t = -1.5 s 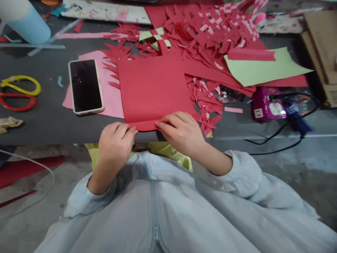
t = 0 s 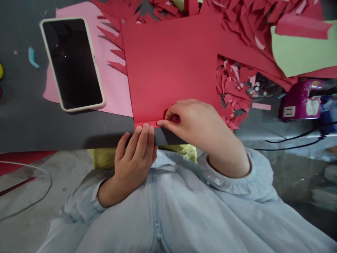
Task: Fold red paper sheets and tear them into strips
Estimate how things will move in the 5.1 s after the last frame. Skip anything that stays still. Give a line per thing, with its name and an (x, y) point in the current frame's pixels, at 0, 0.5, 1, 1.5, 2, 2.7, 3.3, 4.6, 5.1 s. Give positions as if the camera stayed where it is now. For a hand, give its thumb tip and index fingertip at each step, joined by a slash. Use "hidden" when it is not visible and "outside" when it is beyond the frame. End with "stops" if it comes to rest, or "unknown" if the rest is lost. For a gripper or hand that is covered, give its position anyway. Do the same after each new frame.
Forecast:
red paper sheet: (171, 70) (170, 72) (173, 70) (172, 71) (173, 71) (179, 70) (175, 71) (178, 74) (179, 76)
left hand: (155, 146)/(155, 130) (160, 145)/(161, 126) (162, 145)/(163, 124) (169, 143)/(171, 122) (178, 142)/(184, 120) (196, 140)/(196, 118) (197, 139)/(206, 116) (149, 145)/(135, 130) (143, 135)/(137, 119)
right hand: (159, 119)/(167, 123) (185, 117)/(193, 122) (190, 114)/(199, 120) (189, 111)/(197, 117) (190, 110)/(195, 115) (218, 108)/(219, 116) (221, 108)/(222, 109) (224, 129)/(213, 121) (223, 129)/(211, 120)

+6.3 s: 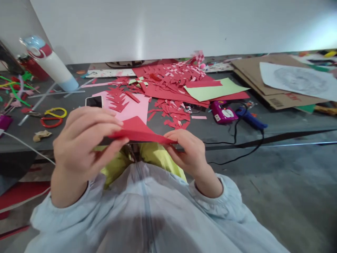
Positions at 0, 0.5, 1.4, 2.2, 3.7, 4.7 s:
red paper sheet: (140, 131) (140, 144) (135, 129) (134, 121) stops
left hand: (123, 141)/(124, 138) (143, 121)/(132, 127) (138, 103)/(134, 110) (135, 102)/(134, 108) (134, 104)/(133, 109) (138, 103)/(136, 108)
right hand: (165, 144)/(164, 145) (150, 160)/(152, 157) (138, 100)/(140, 102) (135, 98)/(138, 103) (135, 99)/(139, 103) (136, 101)/(141, 106)

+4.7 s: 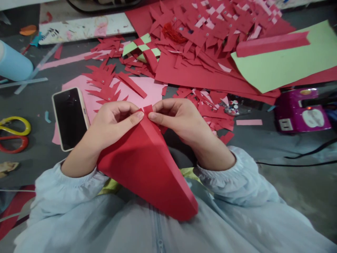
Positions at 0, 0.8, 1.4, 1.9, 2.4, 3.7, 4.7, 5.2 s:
red paper sheet: (145, 165) (144, 163) (144, 159) (144, 155) (143, 153) (140, 147) (138, 141) (145, 136)
narrow red paper strip: hidden (148, 107) (147, 104) (151, 100) (145, 98) (144, 86) (153, 72) (173, 78)
left hand: (144, 115)/(142, 121) (145, 118)/(129, 125) (141, 115)/(122, 124) (137, 112)/(121, 119) (134, 108)/(121, 117) (123, 100)/(117, 107) (120, 96)/(111, 105) (108, 83)/(102, 73)
right hand: (144, 121)/(151, 118) (147, 122)/(153, 119) (148, 122)/(152, 120) (149, 116)/(154, 117) (149, 120)/(153, 119) (151, 117)/(155, 119) (155, 110)/(160, 113) (166, 103)/(159, 107)

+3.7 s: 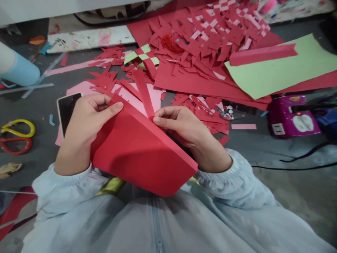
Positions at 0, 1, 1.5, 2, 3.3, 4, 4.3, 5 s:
red paper sheet: (140, 149) (138, 143) (145, 138) hidden (141, 112) (139, 108) (139, 106) (137, 104)
narrow red paper strip: (144, 93) (152, 81) (170, 86) hidden (151, 81) (149, 86) (149, 86) (149, 92)
left hand: (125, 105)/(118, 112) (121, 102)/(114, 110) (111, 90)/(106, 80) (168, 98)/(156, 106) (148, 119)/(147, 122) (148, 114)/(142, 123) (149, 114)/(141, 123) (147, 112)/(137, 121)
right hand: (150, 121)/(154, 123) (154, 115)/(159, 117) (164, 109)/(158, 112) unknown

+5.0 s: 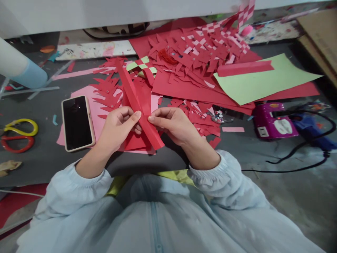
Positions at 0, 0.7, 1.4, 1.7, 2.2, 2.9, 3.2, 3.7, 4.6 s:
red paper sheet: (137, 105) (134, 104) (129, 101) (129, 99) (126, 98) (121, 96) (120, 95) (120, 95) (119, 93)
narrow red paper strip: (148, 95) (145, 102) (147, 103) (145, 105) (149, 108) (147, 108) (149, 106) (151, 104) (149, 99)
left hand: (146, 113)/(137, 121) (147, 117)/(137, 125) (146, 116)/(137, 124) (147, 117)/(137, 125) (149, 123)/(141, 130) (147, 121)/(138, 127) (147, 120)/(138, 127) (147, 119)/(138, 126) (151, 128)/(145, 135)
right hand: (146, 119)/(151, 121) (148, 115)/(152, 118) (150, 115)/(153, 117) (148, 120)/(152, 123) (149, 118)/(153, 121) (150, 121)/(153, 122) (152, 118)/(154, 121) (153, 115)/(156, 118) (157, 110)/(157, 110)

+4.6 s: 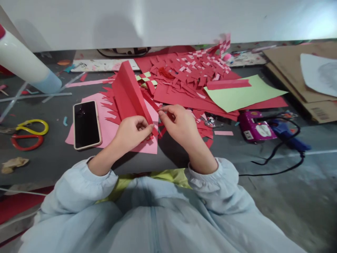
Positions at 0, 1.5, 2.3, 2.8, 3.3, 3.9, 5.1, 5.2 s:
red paper sheet: (129, 97) (144, 146) (145, 139) (145, 136) (145, 136) (144, 133) stops
narrow red paper strip: (153, 104) (148, 97) stops
left hand: (154, 127)/(150, 134) (140, 205)/(143, 203) (137, 180)/(139, 179) (135, 180)/(136, 178) (129, 181)/(132, 180) (133, 180)/(137, 171) (123, 171)/(124, 168) (123, 171)/(125, 171)
right hand: (159, 113)/(159, 113) (163, 175)/(162, 174) (167, 169)/(161, 167) (165, 172)/(162, 167) (162, 172)/(162, 167) (155, 162)/(160, 161) (163, 160)/(162, 158) (151, 165)/(151, 163)

